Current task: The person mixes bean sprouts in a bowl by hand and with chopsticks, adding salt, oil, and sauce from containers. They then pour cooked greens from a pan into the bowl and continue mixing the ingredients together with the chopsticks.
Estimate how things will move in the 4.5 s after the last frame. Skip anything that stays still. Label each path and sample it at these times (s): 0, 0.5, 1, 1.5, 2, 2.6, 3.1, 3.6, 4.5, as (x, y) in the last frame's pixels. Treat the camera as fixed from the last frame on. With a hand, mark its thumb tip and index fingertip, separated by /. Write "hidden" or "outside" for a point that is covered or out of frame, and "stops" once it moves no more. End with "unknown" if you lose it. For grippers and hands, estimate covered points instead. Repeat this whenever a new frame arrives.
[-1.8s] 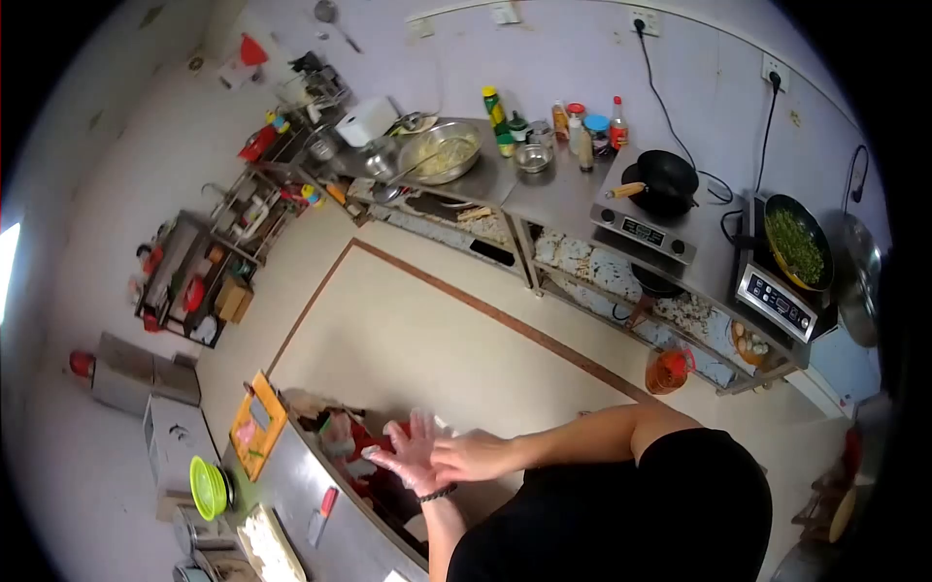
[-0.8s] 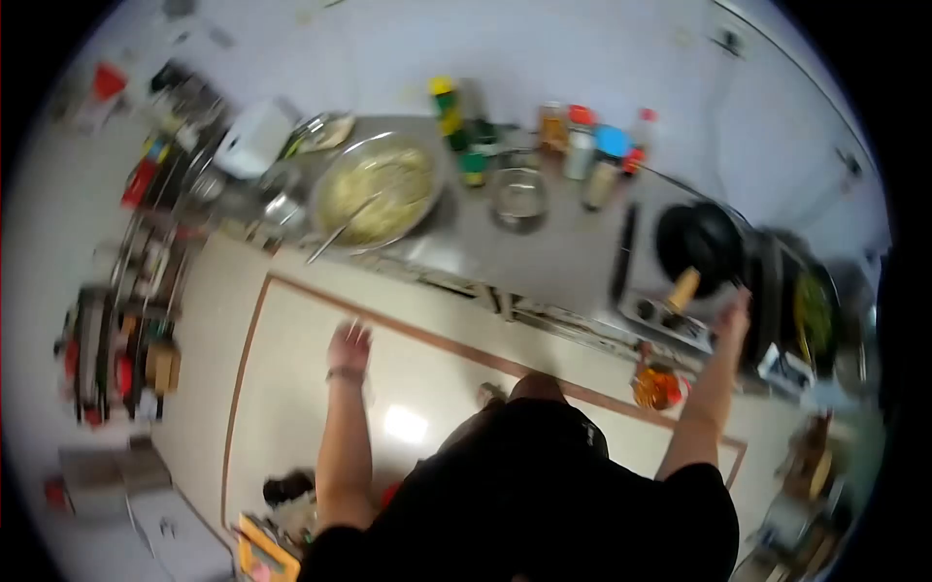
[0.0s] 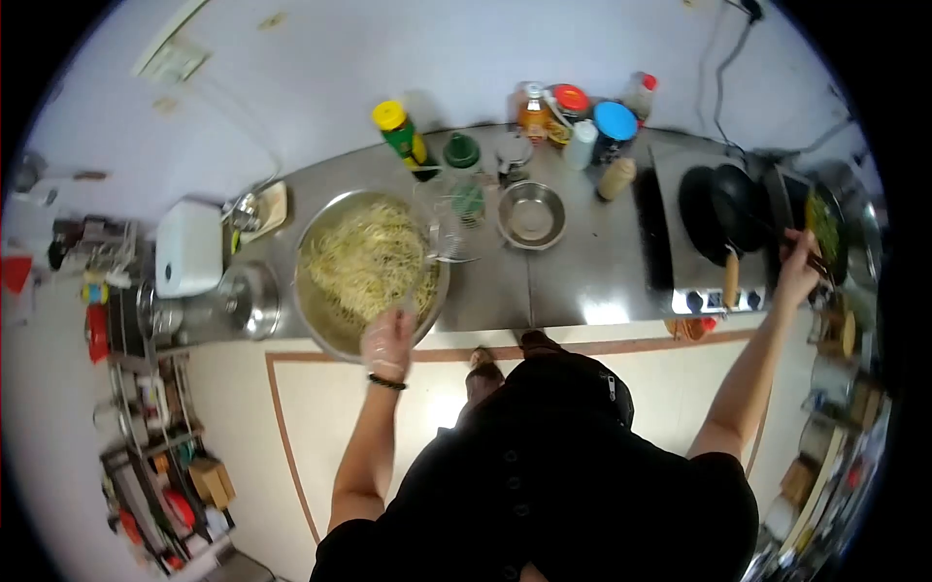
large steel bowl of bean sprouts: (370, 272) (370, 272) (370, 272) (370, 272) (370, 272) (337, 281) (372, 274) (206, 385) (123, 404)
wire skimmer with long handle: (431, 255) (511, 247) (503, 248) (493, 260) (493, 260) (493, 260) hidden hidden hidden
pair of dark chopsticks: (786, 242) (730, 304) (656, 223) (543, 137) (391, 224) (364, 219) (430, 205) (214, 308) (129, 365)
left hand: (407, 315)/(401, 313) (491, 308)/(489, 309) (479, 295)/(471, 289) (434, 345)/(430, 339) (320, 295)/(318, 279) (320, 312)/(324, 304) (342, 336)/(342, 340) (203, 442)/(211, 441) (118, 434)/(117, 429)
right hand: (806, 235)/(792, 234) (758, 308)/(738, 309) (676, 217)/(655, 217) (513, 141)/(516, 137) (387, 228)/(392, 222) (346, 195)/(359, 195) (425, 179)/(422, 183) (198, 298)/(203, 305) (119, 358)/(123, 364)

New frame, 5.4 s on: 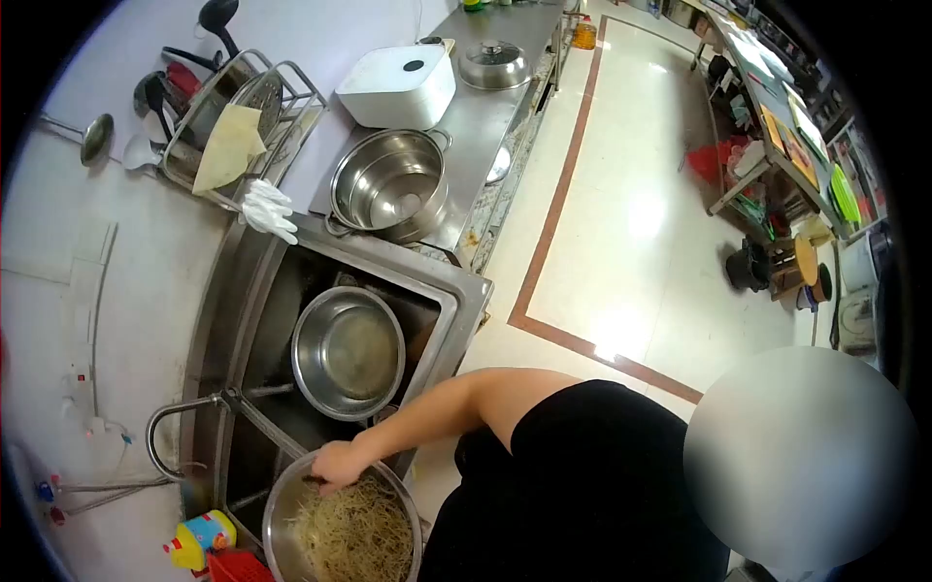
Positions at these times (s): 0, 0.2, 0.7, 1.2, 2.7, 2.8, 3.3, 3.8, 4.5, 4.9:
large steel bowl of bean sprouts: (344, 527) (332, 530) (301, 545) (300, 545) (261, 533) stops
pair of dark chopsticks: (326, 487) (318, 489) (303, 548) (283, 526) (291, 529) (291, 529) (289, 529) (287, 529) stops
left hand: outside (305, 581)/(296, 574) outside outside (227, 567)/(217, 560) (224, 563)/(216, 557) (226, 566)/(216, 559) (223, 566)/(216, 559) (222, 562)/(214, 554) (221, 560)/(212, 553)
right hand: (324, 494)/(329, 480) (315, 498)/(317, 490) (316, 550)/(303, 555) (295, 529)/(276, 532) (298, 536)/(292, 532) (298, 535)/(292, 532) (296, 536)/(290, 532) (293, 536)/(291, 532) (290, 540)/(282, 536) (291, 540)/(282, 537)

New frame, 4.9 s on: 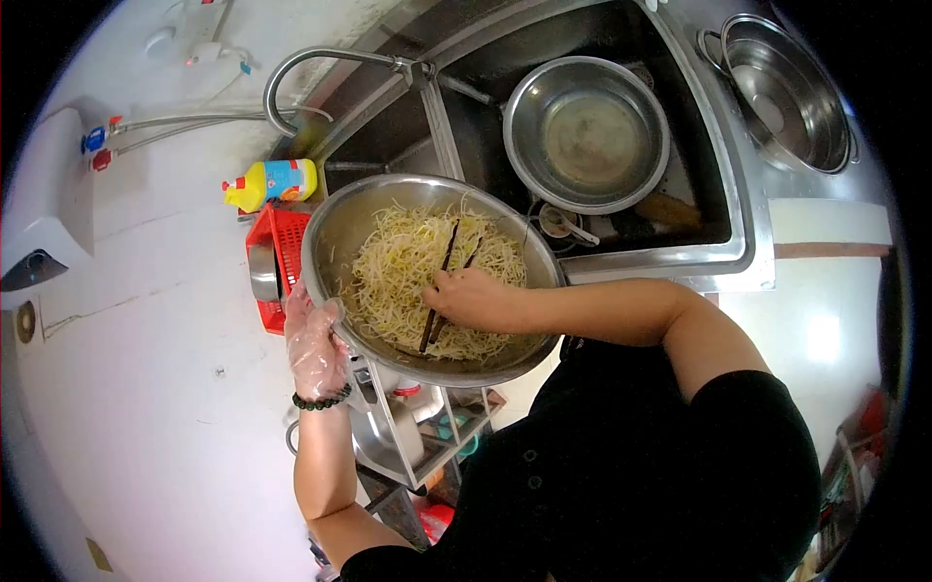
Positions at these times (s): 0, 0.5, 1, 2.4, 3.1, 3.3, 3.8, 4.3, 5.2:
pair of dark chopsticks: (444, 288) (444, 288) (444, 288) (442, 311) (444, 307) stops
left hand: (333, 306)/(318, 272) (335, 306)/(318, 271) (335, 303)/(317, 269) (332, 324)/(319, 295) (331, 300)/(323, 267) (332, 296)/(324, 264) stops
right hand: (450, 306)/(439, 293) (447, 302)/(442, 293) (444, 305)/(440, 294) (453, 326)/(443, 318) (453, 317)/(448, 312) (453, 317)/(449, 312) (452, 317)/(447, 311) stops

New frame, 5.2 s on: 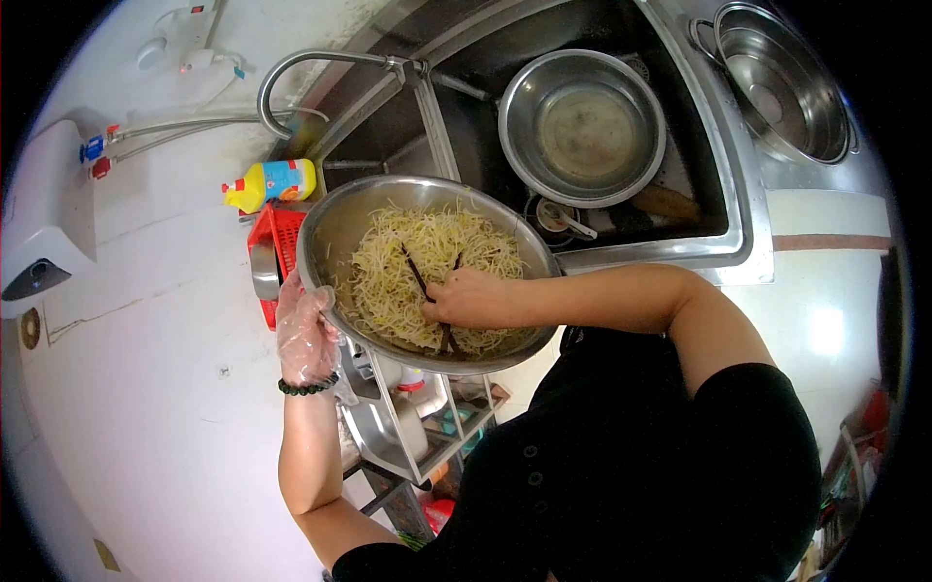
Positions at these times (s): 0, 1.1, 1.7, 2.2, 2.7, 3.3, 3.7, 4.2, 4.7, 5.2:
large steel bowl of bean sprouts: (428, 275) (429, 274) (429, 275) (430, 294) (427, 293) (431, 292) (421, 283) (439, 248) (440, 245) (446, 250)
pair of dark chopsticks: (437, 298) (437, 299) (437, 299) (426, 316) (386, 254) (451, 218) (469, 264) (434, 255) stops
left hand: (324, 294)/(314, 261) (327, 290)/(316, 261) (328, 289)/(317, 257) (333, 344)/(322, 319) (351, 349)/(339, 332) (353, 348)/(345, 334) (332, 319)/(321, 301) (335, 251)/(331, 217) (333, 238)/(324, 216) (333, 243)/(335, 216)
right hand: (448, 311)/(436, 306) (447, 313)/(439, 306) (446, 313)/(434, 306) (457, 343)/(445, 337) (374, 287)/(369, 286) (429, 244)/(423, 233) (416, 284)/(406, 259) (412, 268)/(404, 246) stops

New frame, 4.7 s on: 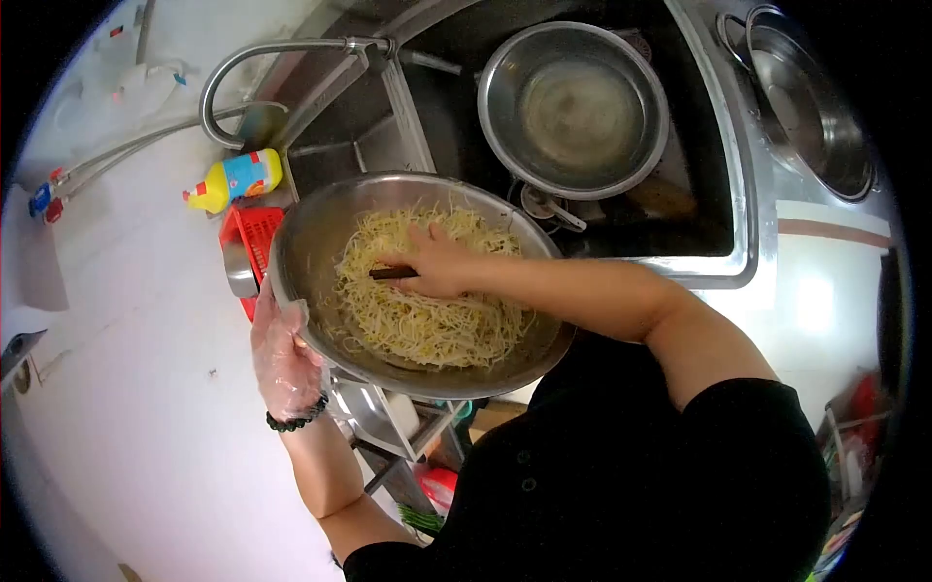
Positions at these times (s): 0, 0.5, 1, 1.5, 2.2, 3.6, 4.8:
large steel bowl of bean sprouts: (421, 285) (426, 289) (430, 286) (429, 286) (432, 287) (431, 289) (436, 304)
pair of dark chopsticks: (412, 272) (413, 271) hidden hidden hidden hidden (467, 286)
left hand: (298, 298)/(286, 257) (298, 306)/(298, 259) (302, 302)/(297, 251) (301, 301)/(293, 252) (295, 295)/(293, 249) (298, 296)/(298, 249) (350, 384)/(333, 350)

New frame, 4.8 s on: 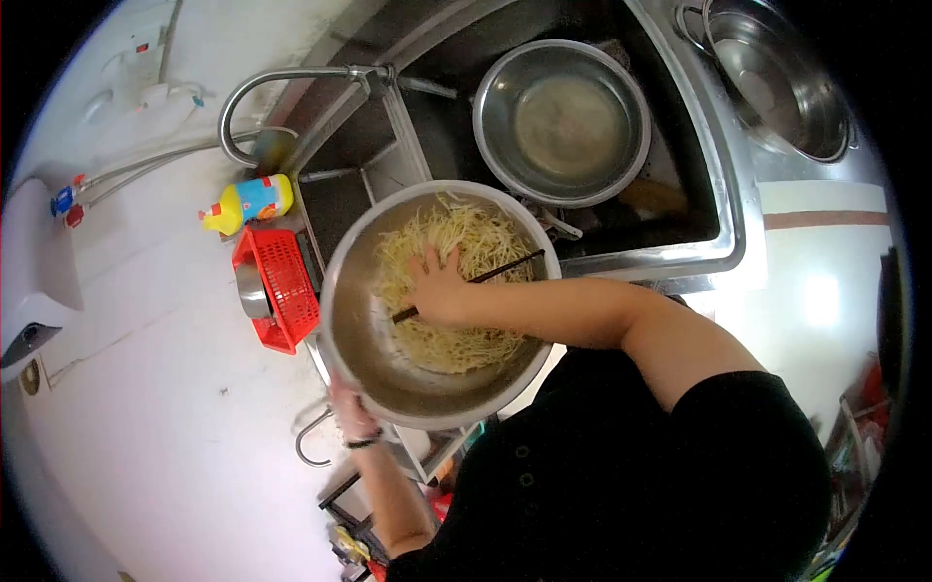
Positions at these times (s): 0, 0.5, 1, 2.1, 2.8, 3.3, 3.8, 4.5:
pair of dark chopsticks: (467, 284) (472, 233) hidden hidden hidden hidden hidden hidden
left hand: (358, 378)/(343, 347) (402, 364)/(393, 355) unknown
right hand: (420, 315)/(408, 299) (423, 273)/(426, 261) unknown

